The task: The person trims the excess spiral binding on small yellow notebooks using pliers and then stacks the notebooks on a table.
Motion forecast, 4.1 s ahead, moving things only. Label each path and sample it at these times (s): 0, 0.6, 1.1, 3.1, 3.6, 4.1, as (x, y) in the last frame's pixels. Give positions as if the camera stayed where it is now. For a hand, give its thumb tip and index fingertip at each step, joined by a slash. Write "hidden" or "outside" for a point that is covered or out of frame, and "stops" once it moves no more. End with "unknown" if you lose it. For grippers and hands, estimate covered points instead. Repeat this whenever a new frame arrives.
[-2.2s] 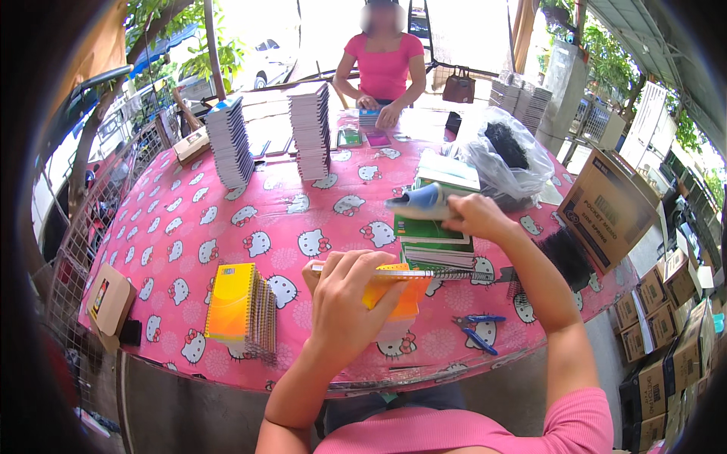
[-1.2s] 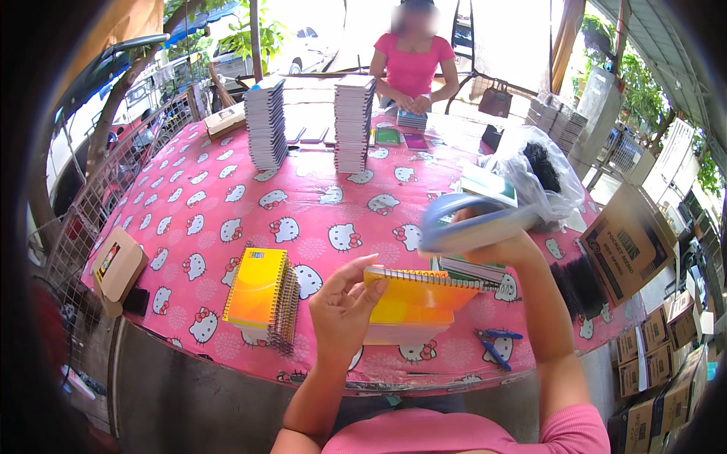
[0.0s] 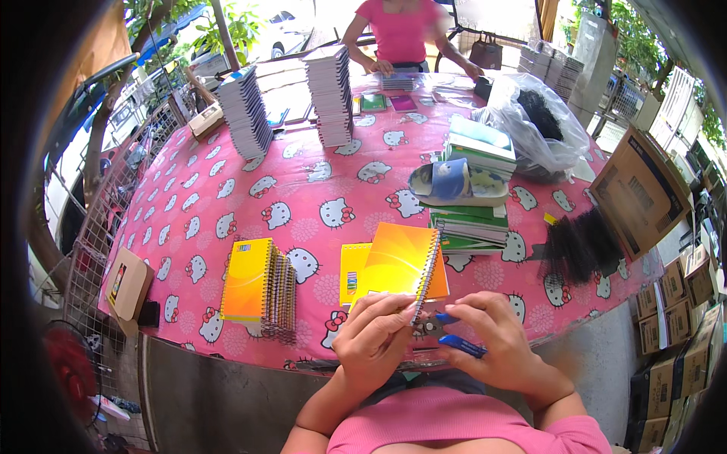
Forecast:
blue slide sandal: (458, 184) (458, 184) (458, 184) (458, 184) (459, 167) (446, 212)
blue-handled pliers: (452, 335) (493, 310) (502, 317) stops
small yellow notebook: (400, 263) (242, 276) stops
small yellow notebook: (357, 275) (357, 275) (418, 261) (419, 282) (422, 278) (419, 269)
black spiral coil: hidden hidden hidden (451, 260) (481, 268) (446, 253)
left hand: (410, 316)/(410, 309) (213, 299)/(216, 314) (201, 304)/(172, 306) (428, 267)/(421, 251) (429, 270)/(425, 231) (415, 267)/(404, 227)
right hand: (446, 346)/(452, 307) (491, 315)/(506, 291) (455, 255)/(461, 232) (448, 262)/(459, 248) (477, 192)/(483, 169) (463, 227)/(460, 191)

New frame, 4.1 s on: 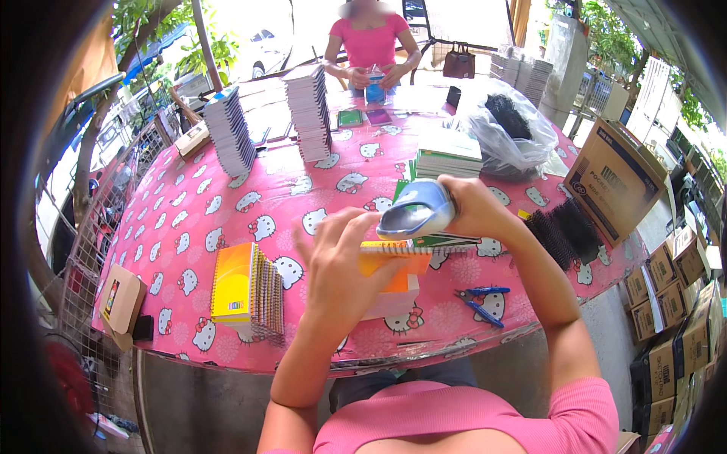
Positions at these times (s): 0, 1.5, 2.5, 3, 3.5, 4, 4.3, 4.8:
blue slide sandal: (417, 211) (429, 185) stops
small yellow notebook: (390, 259) (374, 264) (224, 282) stops
small yellow notebook: (398, 283) (398, 283) (398, 283) (362, 263) (374, 255) (380, 247) (370, 257) (387, 255)
black spiral coil: (418, 247) (399, 269) (242, 280) hidden hidden hidden hidden hidden
left hand: (389, 260)/(375, 224) (389, 305)/(379, 292) (153, 253)/(140, 234) (263, 256)/(248, 230) (293, 274)/(260, 224) (338, 273)/(285, 230) (351, 275)/(320, 238) (371, 262)/(366, 251)
right hand: (434, 224)/(429, 191) (471, 316)/(482, 294) (470, 301)/(483, 280) (388, 260)/(400, 249) (401, 255)/(409, 241) (409, 252)/(418, 241) (392, 269)/(404, 248) (419, 266)/(422, 250)

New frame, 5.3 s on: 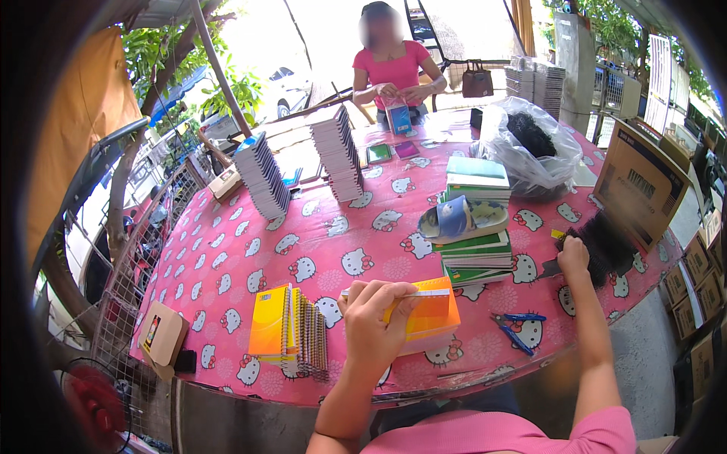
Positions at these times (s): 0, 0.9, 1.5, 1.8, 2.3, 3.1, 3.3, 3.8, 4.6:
blue slide sandal: (462, 220) (462, 220) (462, 220) (462, 220) (462, 220) (462, 220) (462, 220) (462, 220) (472, 185)
black spiral coil: hidden hidden hidden hidden (558, 268) (475, 289) (465, 286) (448, 294) (478, 295)
left hand: (412, 298)/(408, 289) (423, 293)/(414, 285) (430, 291)/(421, 284) (432, 292)/(422, 285) (431, 296)/(420, 284) (426, 301)/(417, 288) (428, 305)/(420, 288) (425, 304)/(418, 289) (431, 306)/(414, 294)
right hand: (565, 251)/(567, 245) (565, 234)/(572, 231) (573, 240)/(573, 236) (571, 243)/(571, 239) (544, 240)/(541, 229) (459, 285)/(451, 267) (456, 295)/(457, 278) (443, 301)/(451, 285) (484, 212)/(491, 196)

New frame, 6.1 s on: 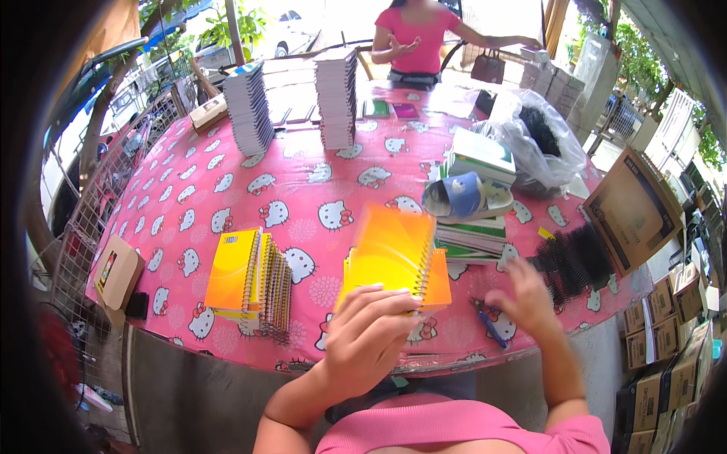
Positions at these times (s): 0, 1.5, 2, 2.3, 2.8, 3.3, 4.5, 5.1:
small yellow notebook: (390, 255) (238, 272) stops
small yellow notebook: (435, 286) (435, 286) (435, 286) (435, 286) (431, 263) (426, 276) (429, 274) (422, 274)
left hand: (403, 318)/(410, 311) (199, 286)/(207, 307) (193, 299)/(216, 284) (191, 299)/(201, 283) (336, 268)/(296, 227) (413, 276)/(411, 258) (435, 270)/(421, 253) (442, 274)/(425, 259)
right hand: (487, 299)/(505, 265) (383, 232)/(382, 204) (285, 248)/(250, 218) (314, 231)/(278, 183) (456, 264)/(474, 247) (483, 259)/(498, 243) (472, 270)/(463, 254) (461, 266)/(466, 251)

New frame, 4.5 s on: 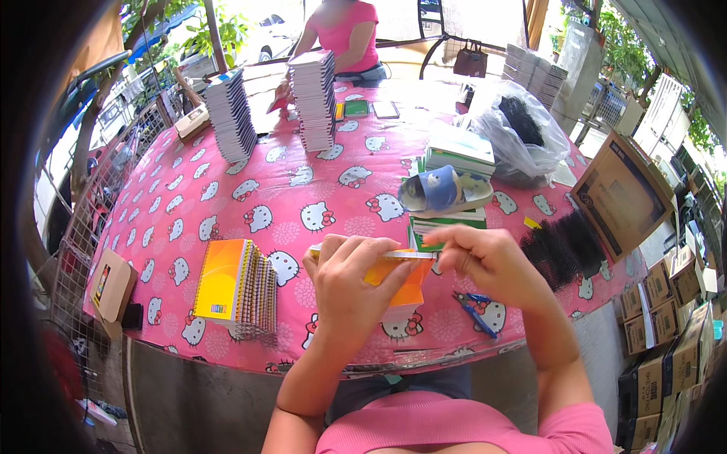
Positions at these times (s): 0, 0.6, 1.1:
black spiral coil: (443, 257) (435, 258) (471, 270)
right hand: (445, 264)/(434, 248) (431, 260)/(435, 244) (462, 210)/(462, 179)

